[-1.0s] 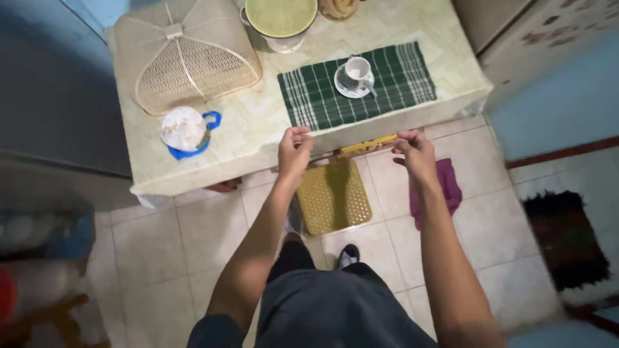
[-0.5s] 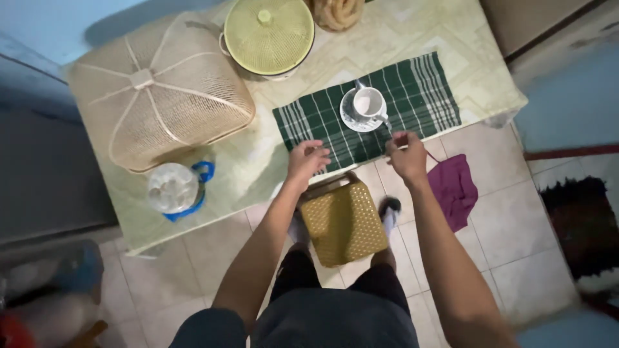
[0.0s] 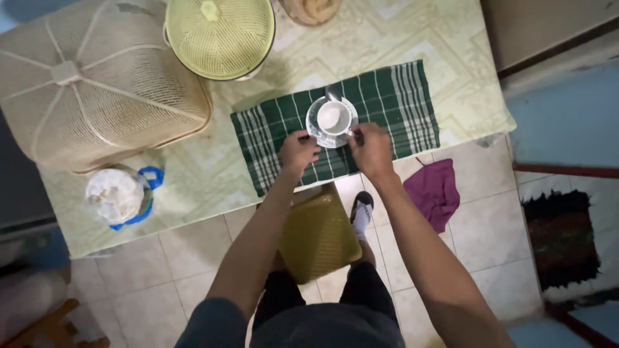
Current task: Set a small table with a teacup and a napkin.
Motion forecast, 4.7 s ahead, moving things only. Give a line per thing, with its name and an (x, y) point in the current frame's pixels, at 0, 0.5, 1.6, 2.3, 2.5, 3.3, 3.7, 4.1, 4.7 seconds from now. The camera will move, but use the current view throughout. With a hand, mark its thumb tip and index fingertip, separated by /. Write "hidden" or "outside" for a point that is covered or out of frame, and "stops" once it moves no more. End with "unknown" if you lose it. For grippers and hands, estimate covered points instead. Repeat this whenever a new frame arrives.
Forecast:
white teacup with saucer and spoon: (332, 121) (316, 122) (302, 124) (304, 126) (305, 126) (330, 126) stops
left hand: (317, 139)/(310, 135) (301, 136)/(299, 135) (293, 137)/(283, 116) (281, 133)/(274, 125) (283, 129)/(286, 130) (256, 139)/(226, 129) (302, 96)/(282, 64) (391, 76)/(402, 75) (396, 75)/(400, 73)
right hand: (349, 137)/(354, 130) (334, 137)/(338, 134) (329, 142)/(329, 144) (332, 129)/(336, 126) (327, 125)/(330, 123) (420, 105)/(440, 103) (409, 128)/(421, 123) (420, 144)/(433, 136) (415, 152)/(414, 134)

